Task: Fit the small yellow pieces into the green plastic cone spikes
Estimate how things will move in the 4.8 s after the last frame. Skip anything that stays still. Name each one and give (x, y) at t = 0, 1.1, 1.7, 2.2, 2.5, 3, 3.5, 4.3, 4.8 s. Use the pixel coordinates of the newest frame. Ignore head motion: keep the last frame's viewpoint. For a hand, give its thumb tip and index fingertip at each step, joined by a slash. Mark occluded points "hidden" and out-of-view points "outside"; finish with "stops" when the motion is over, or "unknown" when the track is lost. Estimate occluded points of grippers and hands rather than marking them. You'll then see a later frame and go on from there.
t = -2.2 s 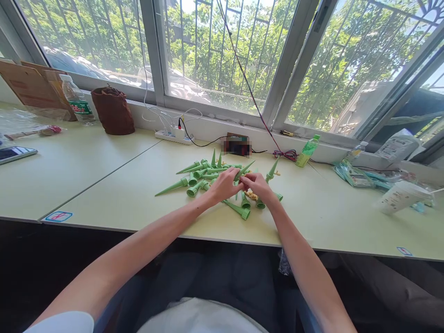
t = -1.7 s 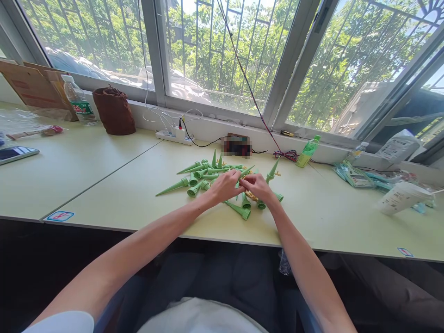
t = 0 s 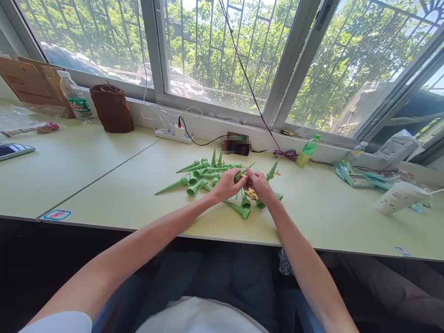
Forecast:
left hand: (247, 177)/(246, 175) (249, 180)/(250, 184) (245, 178)/(242, 168) (241, 186)/(238, 178) (243, 185)/(237, 178) (244, 178)/(244, 180) (244, 179)/(245, 183) (242, 181)/(246, 174) (244, 181)/(247, 172)
right hand: (246, 168)/(245, 182) (243, 172)/(246, 184) (249, 167)/(248, 180) (248, 175)/(247, 177) (247, 177)/(246, 179) (244, 182)/(243, 182) (245, 183)/(242, 184) (245, 172)/(245, 173) (245, 172)/(244, 172)

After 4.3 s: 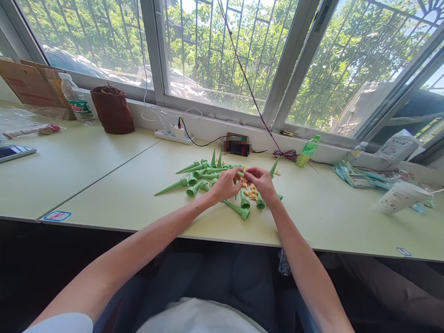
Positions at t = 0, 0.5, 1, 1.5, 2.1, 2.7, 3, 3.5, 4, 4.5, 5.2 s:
left hand: (242, 181)/(246, 175) (244, 181)/(247, 172) (241, 178)/(244, 173) (242, 175)/(241, 177) (242, 175)/(241, 177) (241, 174)/(240, 178) (240, 174)/(240, 179) (238, 177)/(238, 180) (236, 183)/(237, 184) (238, 185)/(239, 185) (237, 180)/(239, 177)
right hand: (244, 173)/(245, 174) (245, 172)/(244, 173) (246, 171)/(247, 171) (239, 180)/(240, 177) (238, 180)/(240, 178) (239, 178)/(240, 178) (240, 176)/(242, 179) stops

